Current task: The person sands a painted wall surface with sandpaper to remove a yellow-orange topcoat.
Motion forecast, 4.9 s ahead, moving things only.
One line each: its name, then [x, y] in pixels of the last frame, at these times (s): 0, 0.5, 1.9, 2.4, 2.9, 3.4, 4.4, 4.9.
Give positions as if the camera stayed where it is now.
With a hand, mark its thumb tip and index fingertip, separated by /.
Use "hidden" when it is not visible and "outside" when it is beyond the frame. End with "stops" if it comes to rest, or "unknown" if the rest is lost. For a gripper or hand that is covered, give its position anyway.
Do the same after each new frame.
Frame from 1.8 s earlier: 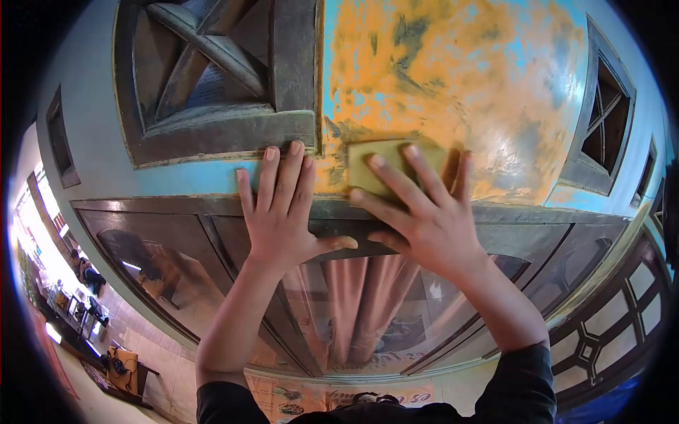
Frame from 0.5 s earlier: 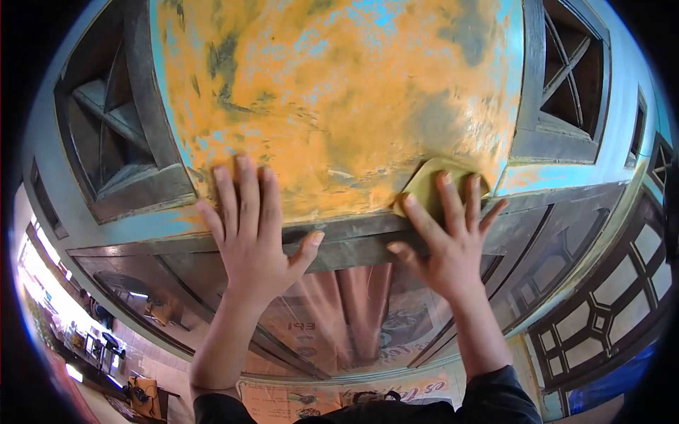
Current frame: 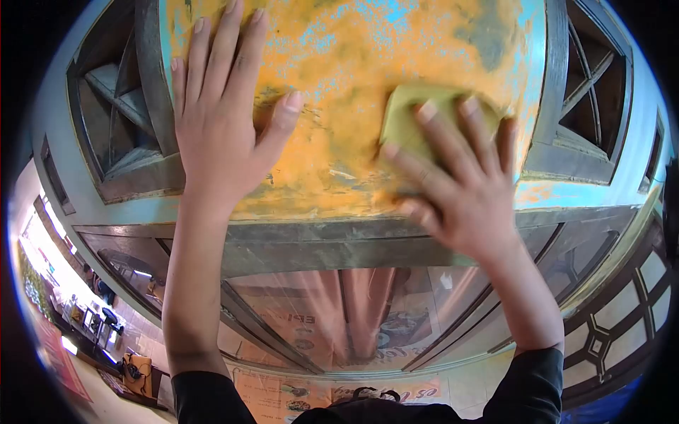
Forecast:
olive-green folded sandpaper: [440, 129] outside outside outside outside outside outside [384, 55]
left hand: [295, 88]/[269, 10] [290, 90]/[264, 11] [469, 35]/outside unknown
right hand: [396, 201]/[395, 140] [413, 26]/outside outside outside unknown

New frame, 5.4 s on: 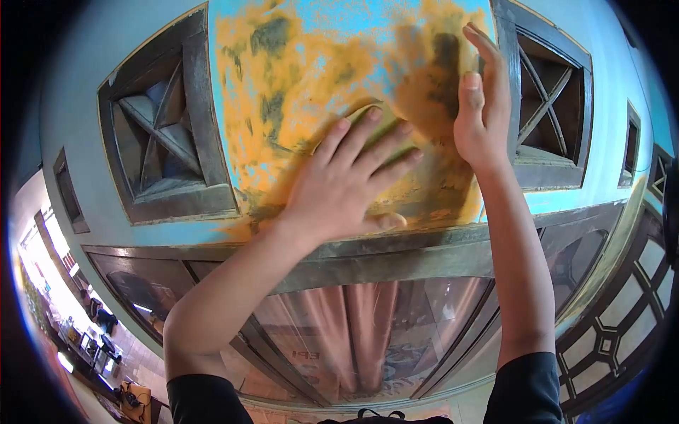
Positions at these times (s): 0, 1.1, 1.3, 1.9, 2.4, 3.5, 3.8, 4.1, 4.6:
olive-green folded sandpaper: [364, 138] [249, 179] [270, 218] [260, 196] [273, 217] [284, 219] [264, 184] [259, 167] [290, 209]
left hand: [401, 204]/[413, 138] [305, 212]/[273, 164] [318, 240]/[287, 198] [319, 225]/[278, 177] [328, 246]/[291, 201] [337, 253]/[300, 206] [328, 225]/[289, 174] [322, 200]/[279, 149] [347, 248]/[310, 198]
right hand: [469, 71]/[468, 30] [402, 256]/[422, 217] [399, 258]/[419, 219] unknown

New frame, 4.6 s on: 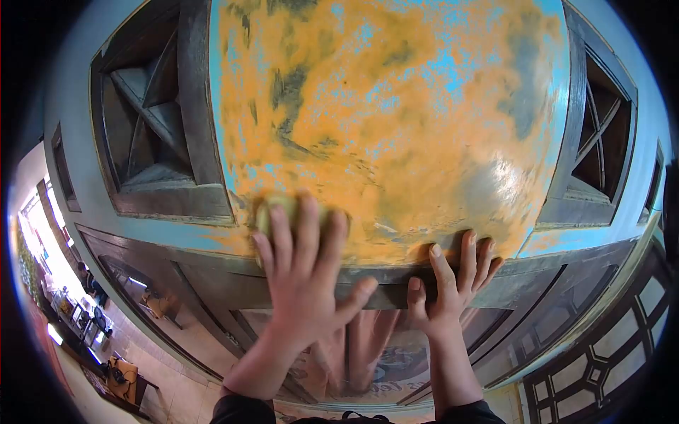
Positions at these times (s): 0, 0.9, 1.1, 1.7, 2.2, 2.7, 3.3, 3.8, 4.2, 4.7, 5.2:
olive-green folded sandpaper: [299, 225] [297, 220] [299, 232] [264, 181] [298, 222] [277, 192] [295, 219] [274, 172] [273, 174] [303, 202] [321, 248]
left hand: [367, 278]/[328, 214] [361, 274]/[323, 210] [358, 267]/[314, 208] [346, 239]/[296, 172] [369, 276]/[329, 212] [357, 252]/[307, 182] [366, 270]/[318, 206] [350, 225]/[302, 150] [347, 224]/[299, 154] [375, 242]/[335, 174] [380, 285]/[356, 233]

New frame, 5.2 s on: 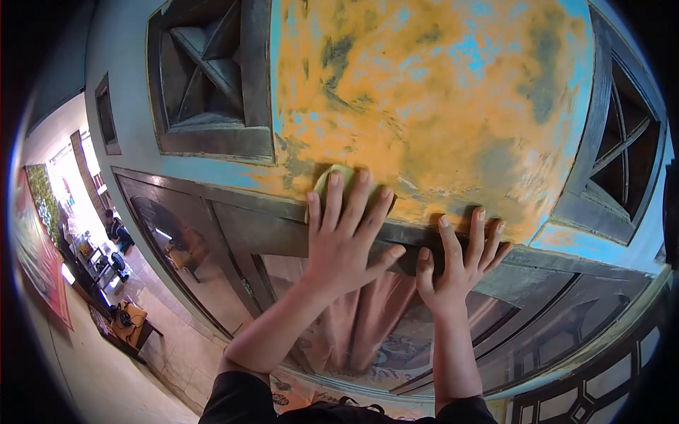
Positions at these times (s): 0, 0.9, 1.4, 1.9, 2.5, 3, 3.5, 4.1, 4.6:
olive-green folded sandpaper: [348, 197] [358, 166] [388, 187] [407, 92] [362, 86] [340, 114] [323, 94] [397, 85] [451, 89]
left hand: [396, 242]/[382, 187] [367, 213]/[395, 189] [331, 204]/[334, 183] [305, 175]/[288, 122] [321, 194]/[280, 123] [323, 198]/[271, 123] [319, 195]/[278, 125] [326, 201]/[276, 123] [364, 125]/[357, 48]
right hand: [428, 250]/[438, 219] [432, 252]/[452, 222] [342, 243]/[347, 184] [349, 150]/[369, 84] [318, 158]/[327, 94] [307, 186]/[308, 126] [292, 169]/[297, 110] [359, 147]/[368, 87] [418, 143]/[415, 81]

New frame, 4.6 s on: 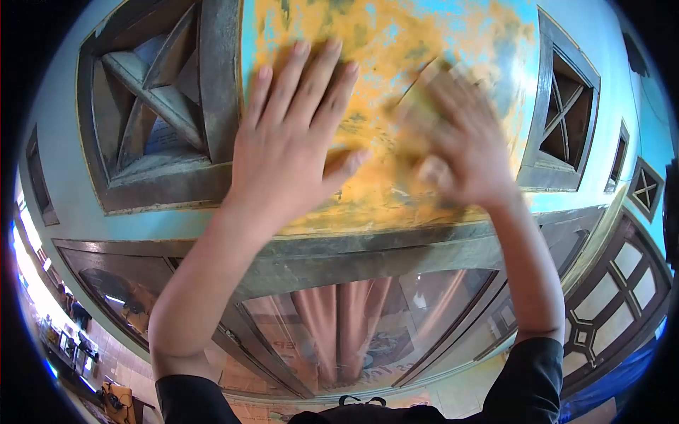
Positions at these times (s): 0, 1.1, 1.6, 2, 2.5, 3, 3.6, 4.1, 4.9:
olive-green folded sandpaper: [440, 102] [449, 77] [521, 23] [481, 2] outside [393, 206] [454, 201] [454, 206] [524, 209]
left hand: [358, 144]/[350, 65] [357, 53]/outside [354, 49]/outside [357, 60]/[363, 3] [354, 92]/[347, 25] [333, 235]/[317, 178] [333, 264]/[311, 224] [331, 271]/[311, 231] [332, 262]/[303, 219]
right hand: [413, 155]/[404, 95] [424, 135]/[408, 75] [482, 39]/outside outside [361, 28]/outside [357, 263]/[350, 211] [401, 236]/[420, 189] [412, 241]/[430, 198] [501, 225]/[518, 194]

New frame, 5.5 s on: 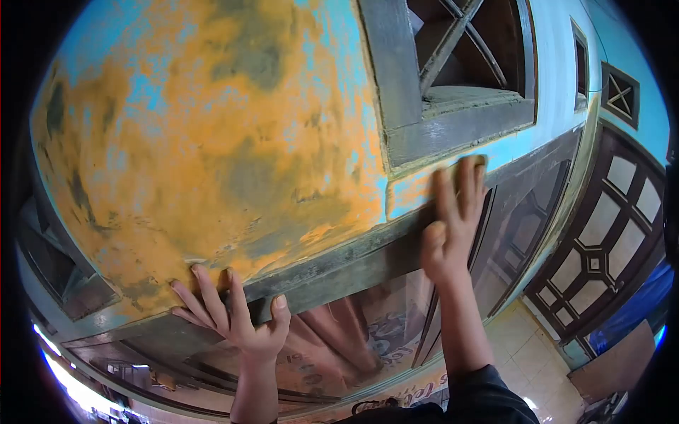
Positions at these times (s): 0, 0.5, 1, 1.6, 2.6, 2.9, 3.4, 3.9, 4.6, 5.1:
olive-green folded sandpaper: [459, 180] [435, 186] [484, 166] [452, 185] [419, 197] [418, 194] [408, 206] [396, 206] [351, 230] [254, 231]
left hand: [279, 297]/[227, 265] [334, 285]/[268, 251] [363, 266]/[319, 233] [362, 265]/[323, 233] [342, 292]/[310, 259] [302, 300]/[262, 270] [293, 248]/[249, 180] [173, 226]/[131, 166] [154, 281]/[117, 232] [151, 299]/[120, 249]
right hand: [428, 223]/[435, 168] [394, 252]/[397, 190] [447, 213]/[456, 164] [416, 237]/[422, 187] [371, 260]/[391, 198] [362, 256]/[387, 191] [357, 275]/[375, 206] [352, 270]/[353, 213] [321, 300]/[305, 249] [241, 318]/[213, 255]

